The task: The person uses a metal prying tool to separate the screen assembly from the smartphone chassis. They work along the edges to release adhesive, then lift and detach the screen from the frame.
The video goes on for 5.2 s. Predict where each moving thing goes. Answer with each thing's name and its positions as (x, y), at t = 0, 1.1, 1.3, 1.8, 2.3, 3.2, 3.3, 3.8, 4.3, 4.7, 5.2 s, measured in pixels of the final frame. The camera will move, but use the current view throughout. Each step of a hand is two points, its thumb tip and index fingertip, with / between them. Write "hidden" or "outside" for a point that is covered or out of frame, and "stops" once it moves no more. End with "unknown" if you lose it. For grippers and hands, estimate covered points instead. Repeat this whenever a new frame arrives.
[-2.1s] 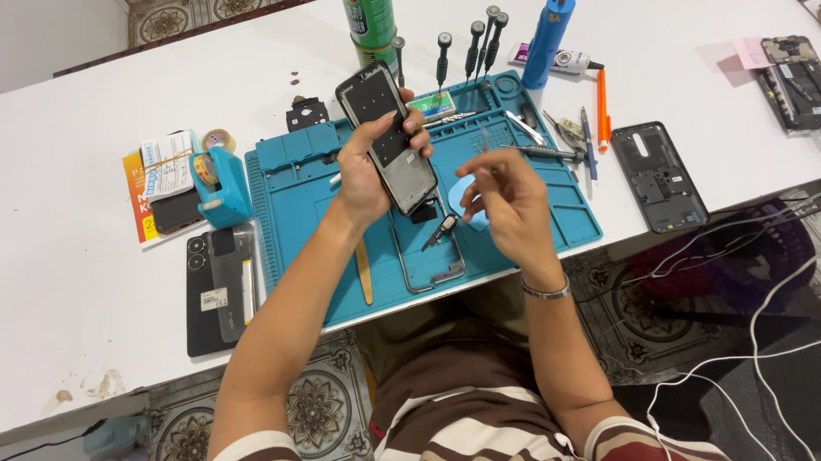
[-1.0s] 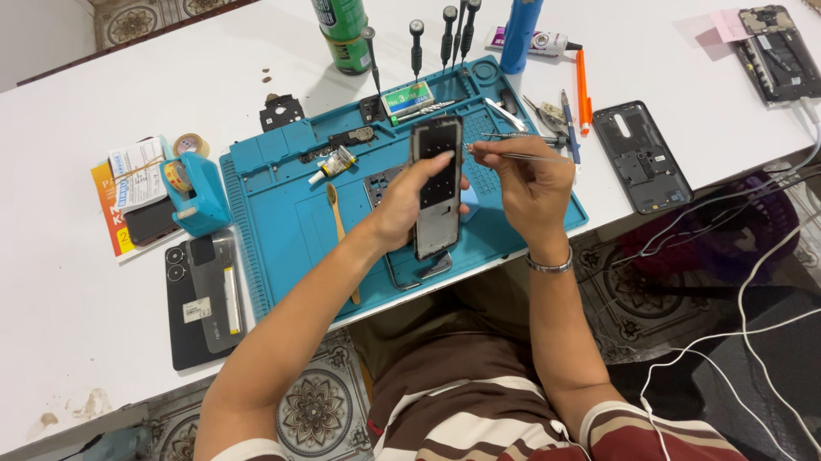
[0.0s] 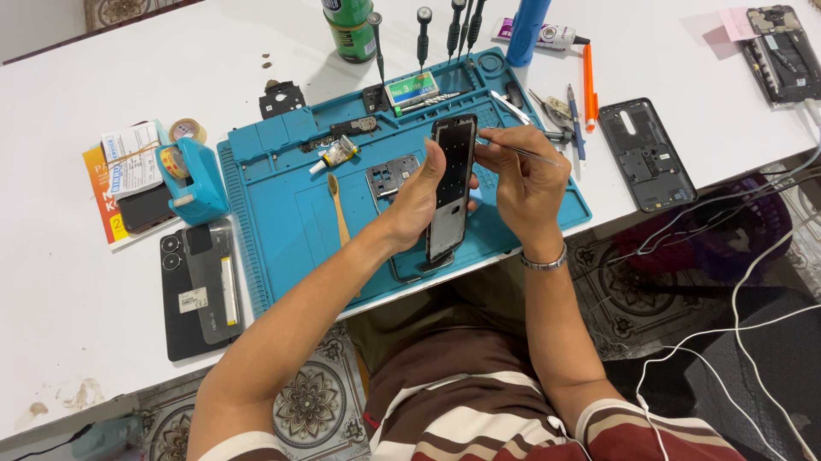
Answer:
black and silver smartphone chassis: (450, 188) (446, 184) (448, 186) (441, 181) (436, 180) stops
metal tweezers (prying tool): (520, 150) (513, 180) (503, 193) (492, 213) (491, 214) (492, 205) (491, 201) (495, 190) (490, 160) (494, 214) (505, 226)
left hand: (425, 149)/(474, 172) (458, 183)/(468, 117) (456, 193)/(465, 122) (449, 186)/(455, 114) (443, 182)/(448, 111) (442, 180)/(439, 114) (443, 179)/(440, 113) (448, 179)/(448, 117) (445, 178)/(444, 117) stops
right hand: (494, 140)/(489, 138) (485, 146)/(487, 137) (482, 158)/(482, 149) (475, 186)/(473, 180) (469, 193)/(466, 182) (464, 197)/(470, 189) (464, 194)/(469, 188) (468, 179)/(470, 176) (461, 151)/(458, 149) (471, 207)/(472, 204) (476, 222)/(479, 216)

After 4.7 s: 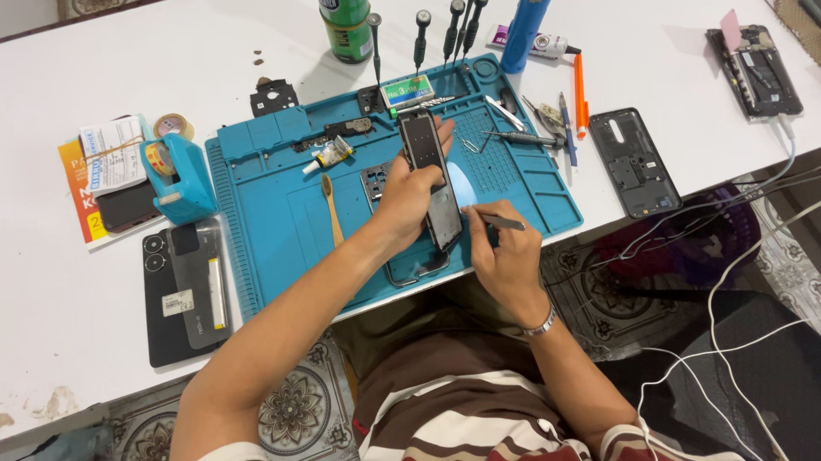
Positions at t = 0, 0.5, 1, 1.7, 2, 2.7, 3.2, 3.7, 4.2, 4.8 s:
metal tweezers (prying tool): (494, 219) (505, 231) (497, 239) (505, 230) (499, 230) (488, 185) (480, 111) (483, 121) (492, 201) (496, 224)
left hand: (438, 179)/(438, 119) (440, 180)/(444, 118) (442, 181)/(446, 118) (446, 183)/(449, 115) (444, 181)/(448, 116) (446, 180)/(455, 117) (449, 181)/(451, 134) (449, 182)/(453, 130) (444, 180)/(445, 122) (442, 176)/(441, 117)
right hand: (472, 211)/(472, 209) (476, 226)/(479, 220) (469, 227)/(478, 232) (476, 216)/(483, 232) (471, 218)/(480, 232) (462, 199)/(482, 216) (453, 132)/(472, 154) (451, 120)/(463, 141) (464, 199)/(474, 211) (468, 222)/(477, 232)

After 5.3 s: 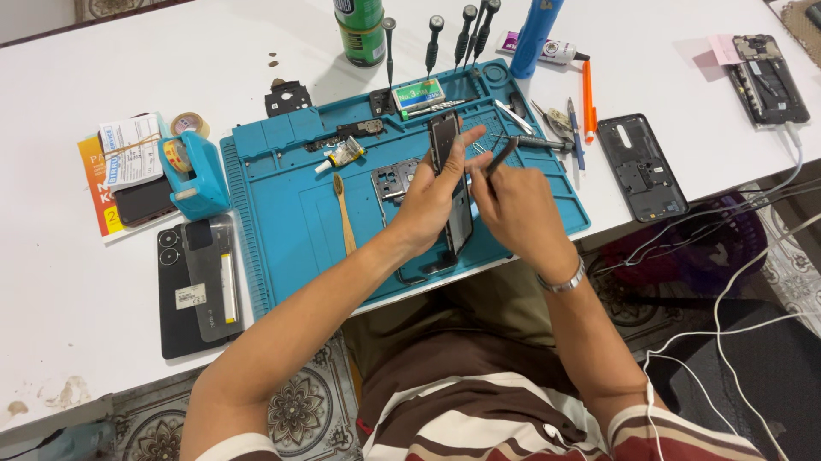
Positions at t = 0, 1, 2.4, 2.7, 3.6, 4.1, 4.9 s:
metal tweezers (prying tool): (495, 161) (507, 223) (543, 207) (556, 162) (522, 164) (509, 180) (485, 214)
left hand: (454, 145)/(469, 122) (457, 147)/(469, 120) (452, 159)/(479, 123) (453, 170)/(483, 128) (431, 157)/(476, 154) (426, 143)/(495, 129) (419, 138)/(483, 135)
right hand: (470, 173)/(485, 189) (479, 220)/(488, 233) (526, 210)/(525, 244) (525, 155)/(510, 179) (487, 142)/(468, 156) (469, 169)/(460, 177) (454, 235)/(468, 257)

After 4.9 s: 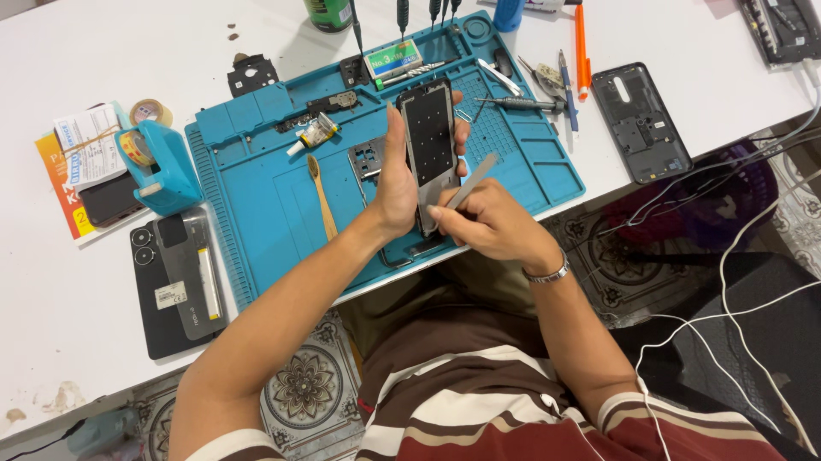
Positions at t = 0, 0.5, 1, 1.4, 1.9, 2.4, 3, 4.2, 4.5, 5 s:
metal tweezers (prying tool): (466, 188) (470, 195) (436, 226) (462, 197) (463, 204) (463, 205) (446, 218) (473, 190) (456, 209) (457, 205)
right hand: (434, 213)/(451, 235) (447, 213)/(472, 223) (427, 233)/(452, 242) (452, 211)/(482, 221) (439, 223)/(464, 236) (435, 226)/(453, 241) (431, 232)/(452, 238) (449, 208)/(471, 229) (440, 222)/(466, 234) (438, 221)/(465, 233)

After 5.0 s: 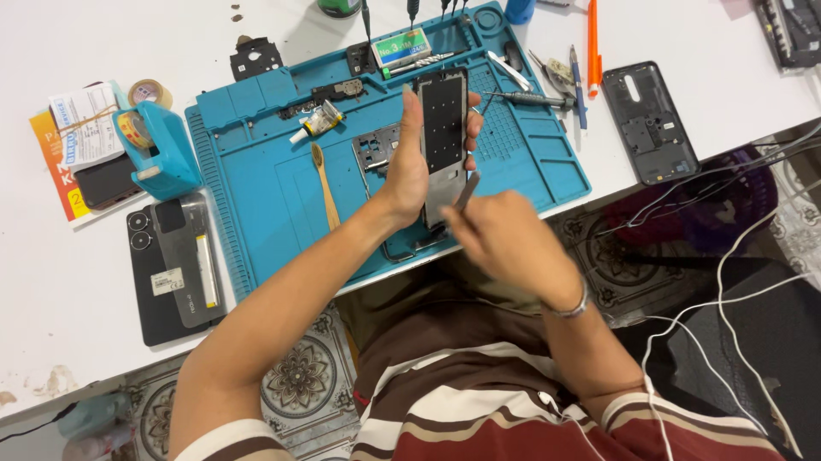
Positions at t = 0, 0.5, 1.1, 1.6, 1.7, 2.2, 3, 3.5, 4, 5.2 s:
metal tweezers (prying tool): (463, 200) (457, 212) (473, 193) (461, 195) (479, 181) (482, 180) (457, 198) (497, 196) (556, 153) (555, 149)
right hand: (444, 216)/(470, 228) (442, 224)/(458, 230) (454, 209)/(480, 223) (440, 220)/(460, 234) (452, 202)/(470, 225) (457, 197)/(481, 214) (438, 225)/(464, 236) (466, 216)/(474, 241) (515, 154)/(500, 171) (516, 137)/(507, 139)

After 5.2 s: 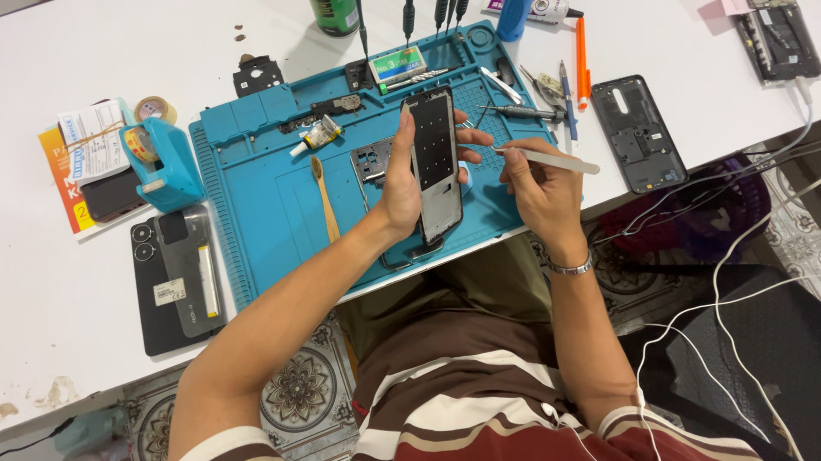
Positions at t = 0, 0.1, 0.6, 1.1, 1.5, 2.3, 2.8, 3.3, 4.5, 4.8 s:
metal tweezers (prying tool): (546, 159) (547, 161) (559, 162) (514, 217) (515, 208) (500, 202) (495, 198) (499, 190) (495, 200) (501, 195)
left hand: (400, 113)/(465, 120) (400, 113)/(465, 121) (400, 112)/(463, 121) (447, 139)/(461, 111) (469, 157)/(478, 115) (441, 146)/(463, 108) (444, 145)/(463, 109) stops
right hand: (508, 148)/(500, 150) (508, 149)/(500, 151) (516, 148)/(510, 160) (478, 222)/(481, 198) (484, 212)/(484, 204) (474, 208)/(473, 201) (474, 207)/(472, 204) (472, 199)/(474, 196) (471, 209)/(472, 210) (474, 202)/(475, 200)

